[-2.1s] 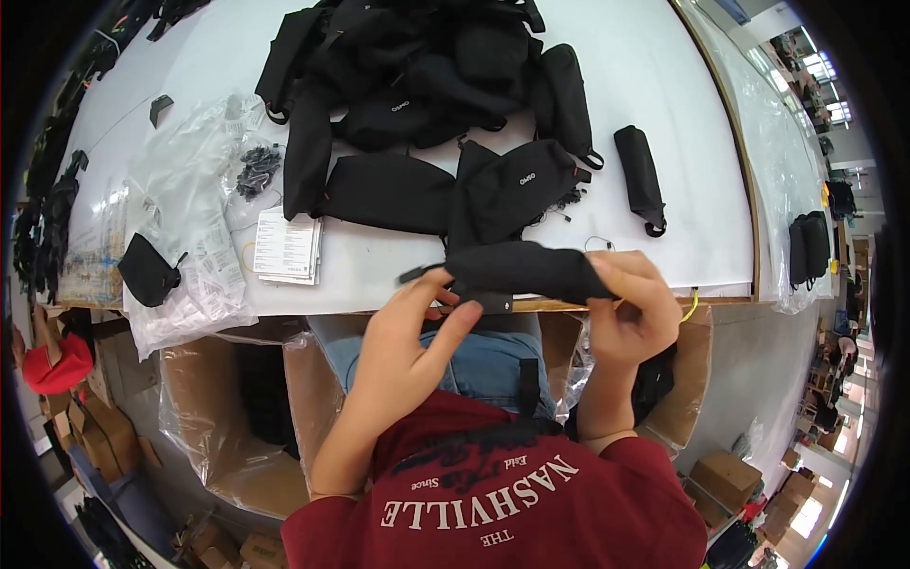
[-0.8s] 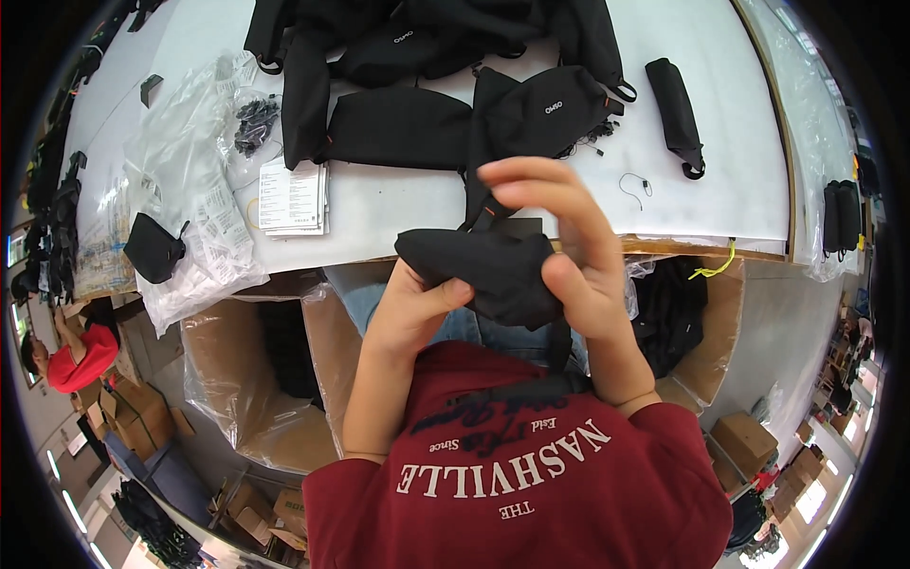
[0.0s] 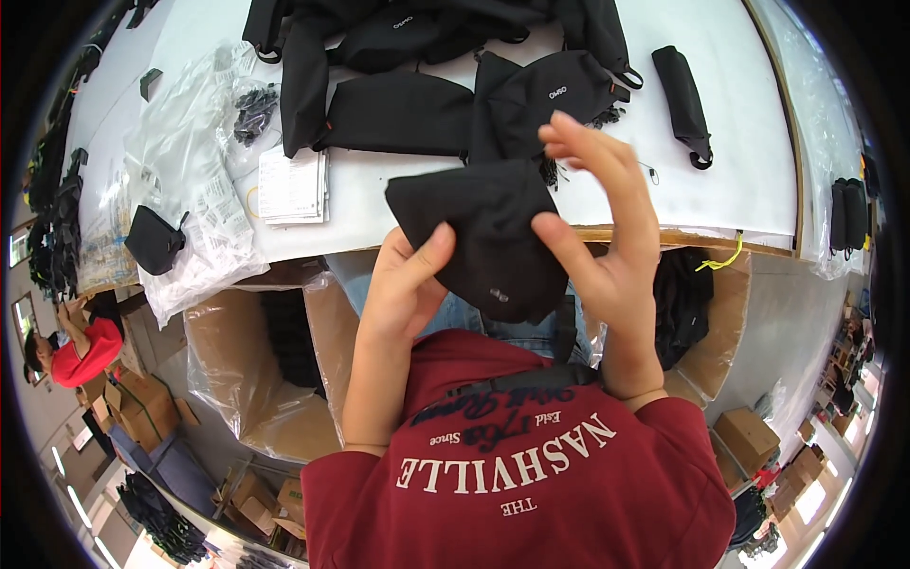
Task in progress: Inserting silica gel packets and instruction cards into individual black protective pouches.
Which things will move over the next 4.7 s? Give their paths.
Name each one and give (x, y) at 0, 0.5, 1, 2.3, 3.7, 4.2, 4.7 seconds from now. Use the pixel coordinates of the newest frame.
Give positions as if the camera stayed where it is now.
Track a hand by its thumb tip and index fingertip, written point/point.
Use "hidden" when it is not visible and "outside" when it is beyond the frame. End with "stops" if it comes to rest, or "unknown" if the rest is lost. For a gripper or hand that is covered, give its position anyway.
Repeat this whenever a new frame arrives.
black zippered pouch: (483, 235) (472, 207) (467, 240) (347, 117) (370, 68) stops
black zippered pouch: (493, 117) (493, 117) (493, 117) (509, 143) (515, 186) (445, 229) (377, 240)
black card tag: hidden hidden hidden (503, 229) (535, 261) (492, 301) (568, 248)
left hand: (438, 235)/(469, 199) (451, 254)/(446, 194) (440, 270)/(450, 217) (325, 145)/(303, 139) (448, 208)/(464, 183) (395, 262)/(403, 241) (352, 273)/(339, 263)
right hand: (525, 236)/(547, 134) (516, 198)/(499, 147) (498, 218)/(459, 193) (501, 232)/(480, 194) (604, 276)/(612, 264) (533, 297)/(546, 196) (546, 230)/(554, 225)

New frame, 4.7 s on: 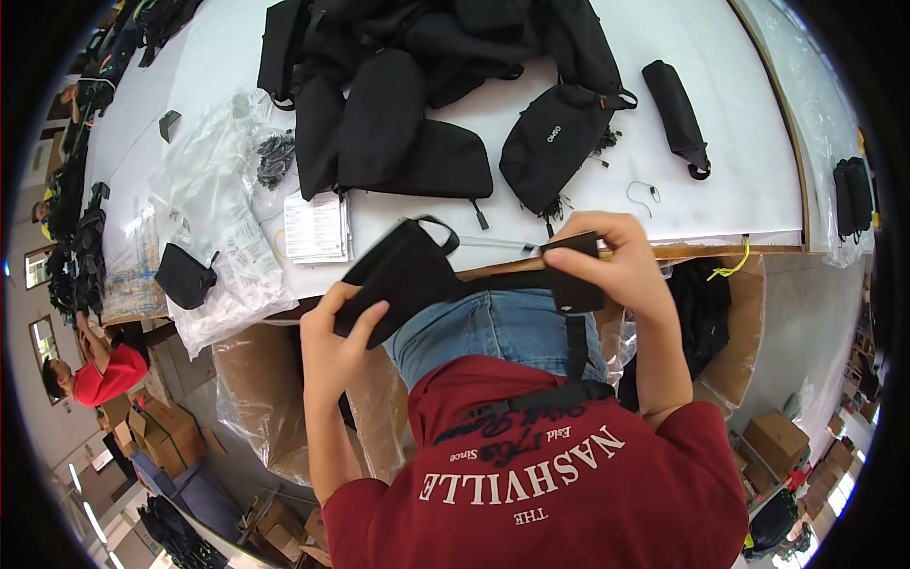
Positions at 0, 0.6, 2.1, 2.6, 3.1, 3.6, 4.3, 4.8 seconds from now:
black zippered pouch: (398, 277) (346, 271) (460, 246) (466, 290) (462, 275) (453, 264) (456, 273) (455, 277)
black card tag: (573, 273) (591, 292) hidden hidden hidden hidden hidden hidden
bunch of white silica gel packets: hidden hidden hidden hidden hidden hidden (184, 216) (150, 210)
left hand: (378, 307)/(365, 298) (333, 315)/(321, 298) (457, 276)/(448, 256) (343, 206)/(345, 197) (232, 160)/(195, 150) (229, 171)/(216, 171) (192, 212)/(182, 216) (155, 204)/(160, 201)
right hand: (551, 259)/(559, 253) (575, 285)/(569, 271) (483, 229)/(515, 221) (520, 321)/(531, 298) (512, 299)/(522, 283) stops

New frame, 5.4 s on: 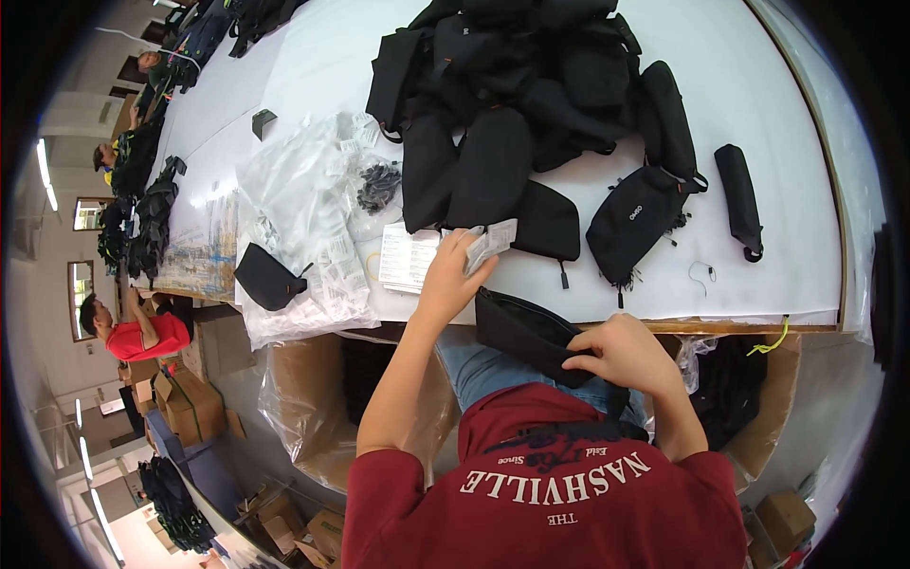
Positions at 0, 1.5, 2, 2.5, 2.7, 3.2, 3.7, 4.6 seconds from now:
black zippered pouch: (529, 334) (494, 277) (493, 257) (499, 267) (569, 303) (562, 293) (526, 261) (541, 295)
bunch of white silica gel packets: (491, 242) hidden hidden hidden (505, 274) stops
left hand: (492, 259)/(482, 241) (503, 307)/(496, 242) (483, 264)/(485, 241) (506, 290)/(488, 248) (571, 338)/(568, 288) (564, 310)/(562, 278) (504, 251)/(524, 242) (536, 288)/(547, 292)
right hand: (568, 368)/(575, 354) (557, 334)/(556, 314) (581, 308)/(590, 295) (593, 352)/(581, 300) (598, 307)/(595, 253) (609, 289)/(621, 277) (570, 373)/(574, 357) (627, 338)/(596, 273)

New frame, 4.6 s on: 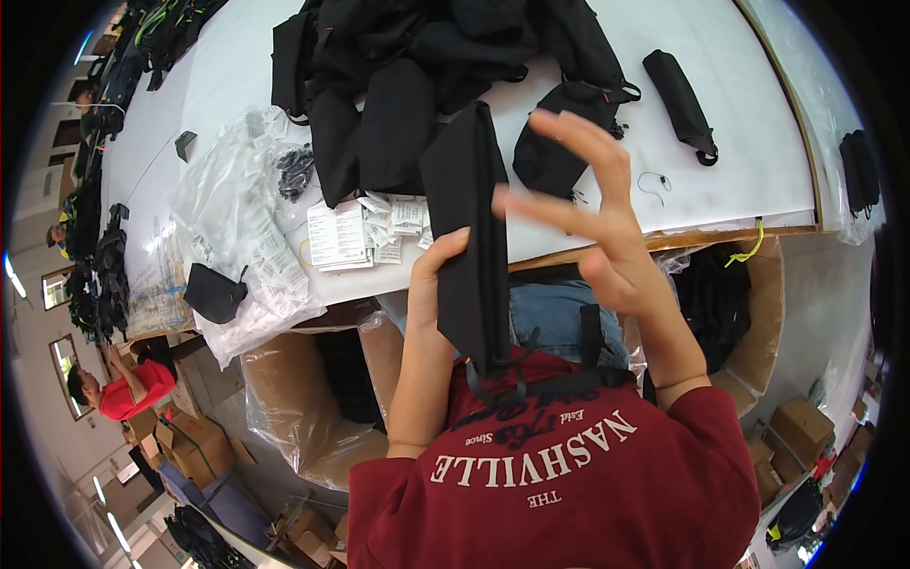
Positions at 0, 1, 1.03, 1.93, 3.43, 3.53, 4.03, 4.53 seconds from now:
black zippered pouch: (469, 235) (496, 240) (496, 240) (506, 245) (477, 224) (481, 219) (517, 257) (502, 259)
left hand: (460, 228)/(476, 231) (483, 246)/(510, 242) (484, 247)/(510, 243) (489, 249)/(514, 244) (453, 229)/(474, 215) (444, 227)/(464, 202) (455, 285)/(398, 219) (419, 266)/(418, 249)
right hand: (561, 254)/(512, 190) (522, 310)/(517, 312) (522, 310)/(516, 312) (511, 303)/(508, 299) (586, 237)/(582, 217) (576, 263)/(574, 231) (575, 271)/(567, 210) (593, 274)/(576, 244)

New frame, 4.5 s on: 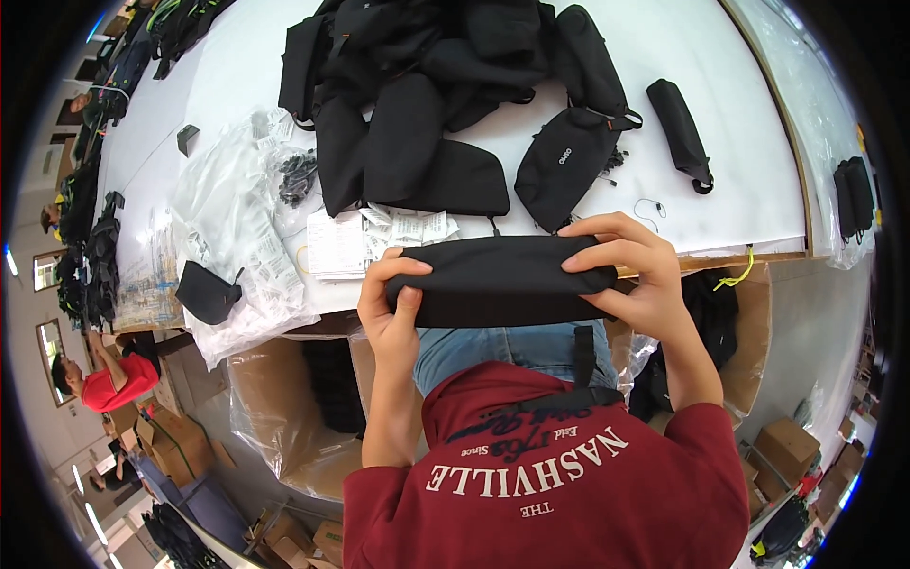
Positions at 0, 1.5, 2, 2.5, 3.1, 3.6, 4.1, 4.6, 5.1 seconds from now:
black zippered pouch: (500, 280) (488, 231) (457, 242) (469, 278) (463, 299) (745, 109) (695, 122) stops
thin black tag string: (650, 209) (650, 209) (650, 209) (650, 209) (650, 209) (650, 209) (650, 209) (650, 209) (686, 192)
left hand: (419, 284)/(418, 267) (415, 248)/(360, 198) (485, 349)/(427, 253) (351, 228)/(319, 183) (387, 288)/(398, 265) (373, 288)/(391, 285) (402, 288)/(419, 288) (310, 262)/(293, 256) (337, 251)/(298, 250)
right hand: (586, 298)/(572, 269) (546, 301)/(574, 273) (531, 295)/(567, 270) (564, 330)/(581, 319) (553, 294)/(540, 263) (747, 168)/(756, 149) (696, 167)/(697, 148) (652, 232)/(662, 224) (687, 189)/(689, 195)

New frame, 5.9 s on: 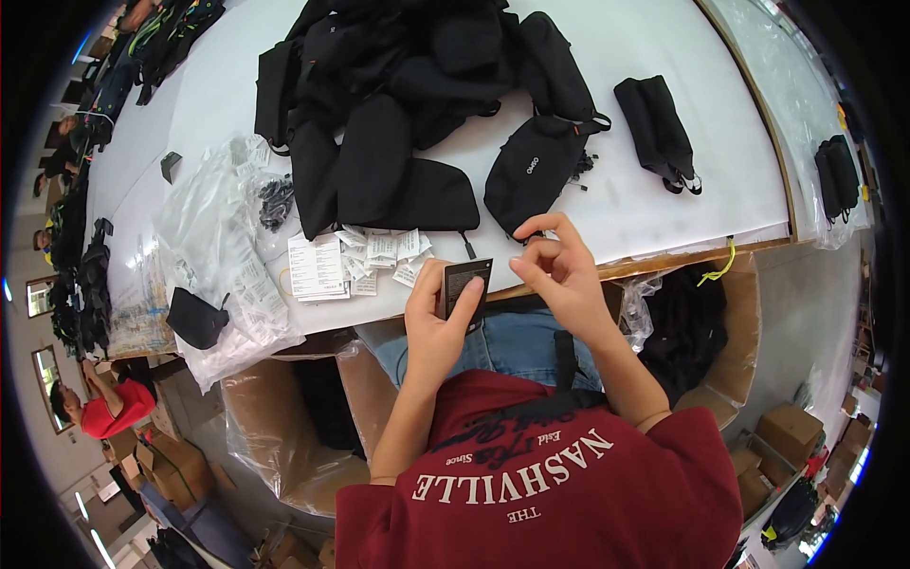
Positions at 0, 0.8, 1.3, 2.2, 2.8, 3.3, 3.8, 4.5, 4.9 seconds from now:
black zippered pouch: (374, 159) (374, 159) (374, 159) (374, 159) (374, 159) (374, 159) (374, 159) (431, 122) (442, 171)
black card tag with white printed back: (466, 289) (466, 295) (463, 288) (465, 293) (474, 325) (484, 321) (504, 260) hidden hidden
thin black tag string: (518, 250) (490, 273) (490, 271) (487, 280) (492, 293) (492, 296) (516, 265) (484, 196) (467, 247)
left hand: (476, 283)/(468, 278) (482, 291)/(479, 277) (478, 286)/(456, 258) (468, 297)/(470, 278) (465, 309)/(475, 298) (482, 301)/(482, 298) (349, 104)/(325, 103) (462, 197)/(475, 175) (452, 253)/(448, 243)
right hand: (516, 264)/(519, 236) (487, 281)/(495, 270) (498, 280)/(504, 278) (494, 285)/(495, 283) (498, 294)/(500, 285) (501, 305)/(505, 297) (514, 271)/(515, 277) (489, 213)/(491, 208) (477, 255)/(472, 245)

